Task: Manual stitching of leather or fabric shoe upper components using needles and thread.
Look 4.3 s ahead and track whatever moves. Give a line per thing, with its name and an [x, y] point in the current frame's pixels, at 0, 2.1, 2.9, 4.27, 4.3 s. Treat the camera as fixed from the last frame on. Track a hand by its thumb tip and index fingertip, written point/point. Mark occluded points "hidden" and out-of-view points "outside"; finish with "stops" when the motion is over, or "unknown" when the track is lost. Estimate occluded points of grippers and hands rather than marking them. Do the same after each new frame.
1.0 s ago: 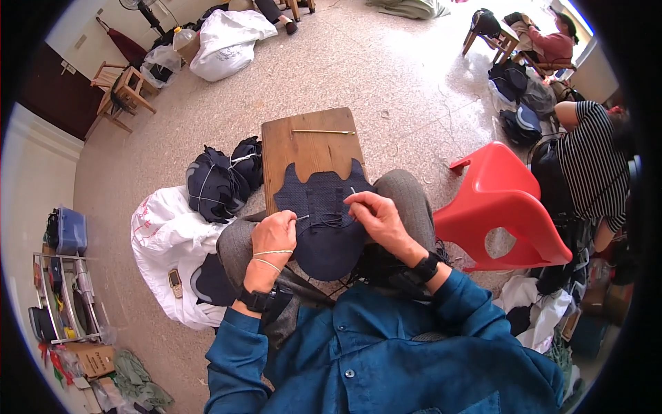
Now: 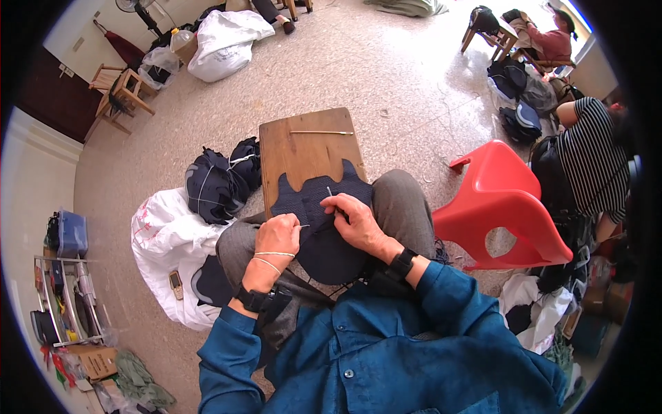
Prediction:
metal lacing needle: [304, 226] hidden [325, 215] hidden hidden
metal lacing needle: [330, 193] [291, 161] stops
dark shoelace: [322, 225] [331, 213] [326, 217] stops
left hand: [299, 225]/[296, 227] [317, 218]/[311, 220] stops
right hand: [338, 214]/[327, 205] [338, 178]/[330, 167] [341, 210]/[340, 206] [333, 214]/[335, 210] [332, 214]/[334, 210]

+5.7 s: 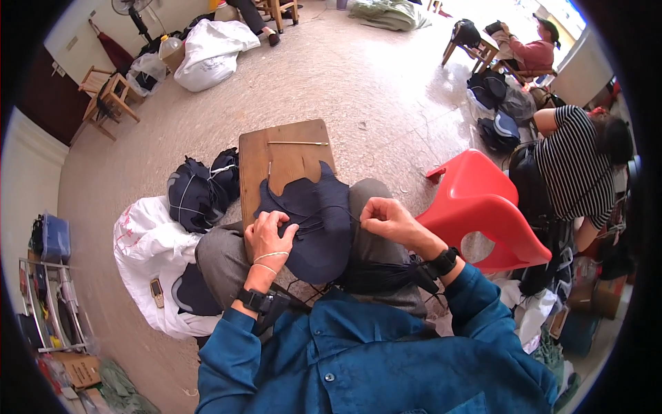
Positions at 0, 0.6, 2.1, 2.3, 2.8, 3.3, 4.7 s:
left hand: [295, 227]/[286, 221] [300, 210]/[297, 209] [300, 215]/[300, 212] [300, 212]/[300, 211] [303, 212]/[303, 210] [303, 215]/[306, 209] [296, 214]/[293, 207]
right hand: [363, 223]/[364, 224] [330, 264]/[319, 262] [300, 195]/[294, 190] [310, 195]/[306, 191] [316, 200]/[313, 198] [316, 202]/[312, 198] [323, 203]/[324, 202]

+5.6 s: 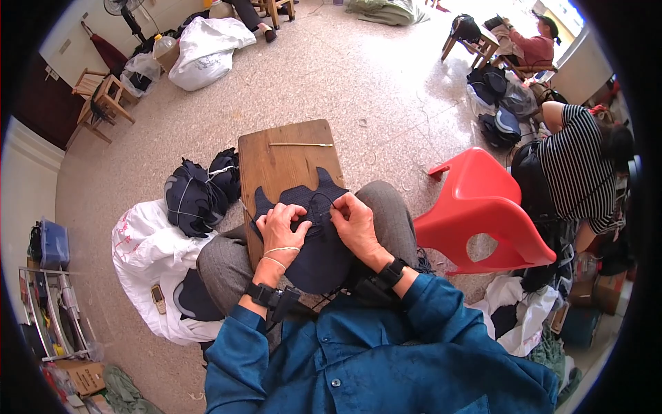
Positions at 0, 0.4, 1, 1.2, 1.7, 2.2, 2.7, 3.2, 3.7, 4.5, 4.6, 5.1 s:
metal lacing needle: [333, 206] [331, 206] [319, 215] [319, 216] [315, 216] [316, 215] [314, 216] [312, 214] hidden hidden hidden [284, 227]
dark shoelace: [319, 217] [318, 219] [318, 222] [317, 222] [315, 222] [313, 221] [315, 221] [312, 220] [311, 218] [299, 226] [301, 226] [296, 244]
left hand: [308, 224]/[304, 214] [309, 226]/[305, 213] [308, 224]/[304, 215] [308, 222]/[304, 220] [307, 222]/[305, 217] [305, 220]/[302, 220] [307, 222]/[304, 216] [302, 219]/[305, 214] [300, 217]/[299, 217] [274, 232]/[273, 232] [281, 231]/[280, 229] [283, 230]/[278, 227]
right hand: [332, 208]/[336, 207] [330, 209]/[332, 207] [328, 215]/[331, 207] [331, 210]/[332, 206] [322, 211]/[324, 209] [326, 216]/[327, 207] [324, 214]/[327, 213] [323, 213]/[325, 207] [324, 217]/[323, 206] [324, 216]/[320, 207] [321, 214]/[317, 205] [291, 233]/[288, 229]

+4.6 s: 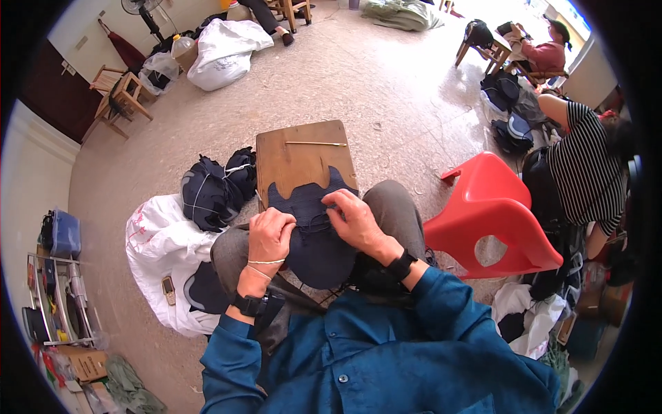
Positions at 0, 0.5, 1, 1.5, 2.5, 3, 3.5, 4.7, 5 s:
metal lacing needle: hidden [297, 221] [345, 190] [342, 198] [330, 209] [307, 230] [306, 232] hidden hidden
metal lacing needle: [259, 196] [261, 193] [263, 191] [264, 189] [292, 223] [290, 229] hidden [307, 218] [306, 219]
dark shoelace: [313, 220] [308, 237] [315, 225] [315, 225] [312, 226] [300, 226] [300, 226] [308, 224] [310, 224]
left hand: [294, 224]/[292, 223] [296, 224]/[291, 221] [273, 204]/[262, 200] [267, 205]/[260, 197] [286, 228]/[284, 228] [284, 230]/[281, 232] [294, 226]/[291, 226] [297, 222]/[295, 222] [300, 223]/[297, 220]
right hand: [333, 210]/[329, 201] [304, 226]/[300, 223] [342, 199]/[339, 197] [339, 208]/[336, 208] [333, 207]/[333, 202] [316, 235]/[314, 230] [314, 238]/[313, 235] [319, 217]/[316, 211] [316, 217]/[313, 212]

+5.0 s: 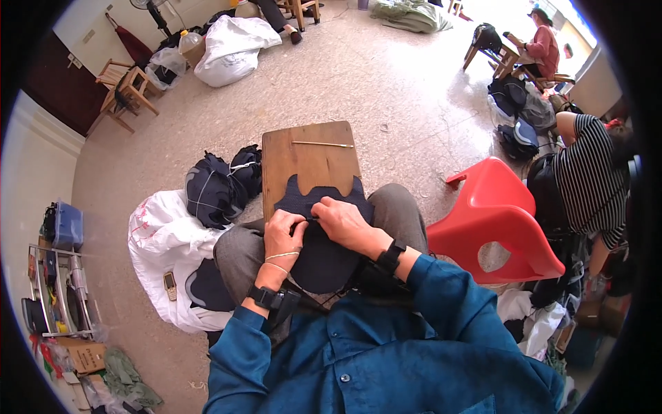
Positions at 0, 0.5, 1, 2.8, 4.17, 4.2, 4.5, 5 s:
navy fabric shoe upper: [325, 236] [329, 237] [331, 237] [337, 232] [337, 231] [338, 231] [319, 230] [317, 228]
metal lacing needle: hidden hidden hidden [308, 198] [301, 195] [302, 194] [283, 205] [266, 206]
metal lacing needle: [311, 219] hidden hidden hidden hidden hidden [352, 216] [341, 195]
dark shoelace: [314, 225] [320, 228] [320, 228] [324, 219] [334, 222] [335, 222] [317, 221] [319, 219]
left hand: [304, 223]/[301, 220] [309, 224]/[306, 220] [307, 220]/[304, 219] [321, 216]/[318, 210] [319, 214]/[313, 211] [319, 214]/[313, 211] [297, 214]/[293, 213] [326, 230]/[307, 199]
right hand: [321, 217]/[318, 213] [331, 223]/[324, 214] [333, 225]/[327, 218] [329, 213]/[328, 208] [362, 223]/[356, 218] [360, 223]/[355, 218] [347, 212]/[337, 211] [332, 204]/[325, 210]

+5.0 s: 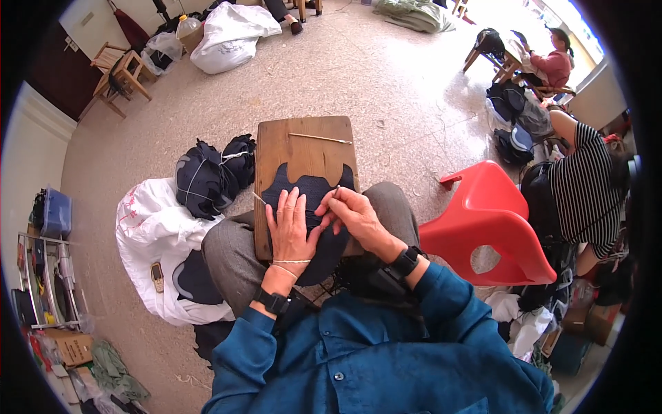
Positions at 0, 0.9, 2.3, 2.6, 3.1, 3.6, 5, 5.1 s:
metal lacing needle: [337, 190] [336, 190] [327, 202] [325, 200] [327, 200] hidden [294, 203] [290, 202]
dark shoelace: [313, 214] [318, 211] [324, 210] [325, 207] [324, 209] [316, 209] [307, 215] [303, 215]
left hand: [320, 226]/[302, 193] [319, 224]/[299, 192] [329, 223]/[317, 194] [320, 212]/[315, 192] [321, 200]/[319, 200] [305, 205]/[310, 202] [297, 205]/[298, 200] [288, 203]/[290, 194]
right hand: [328, 200]/[320, 206] [341, 196]/[341, 192] [338, 206]/[340, 200] [337, 200]/[338, 196] [335, 200]/[334, 195] [334, 199]/[330, 196] stops

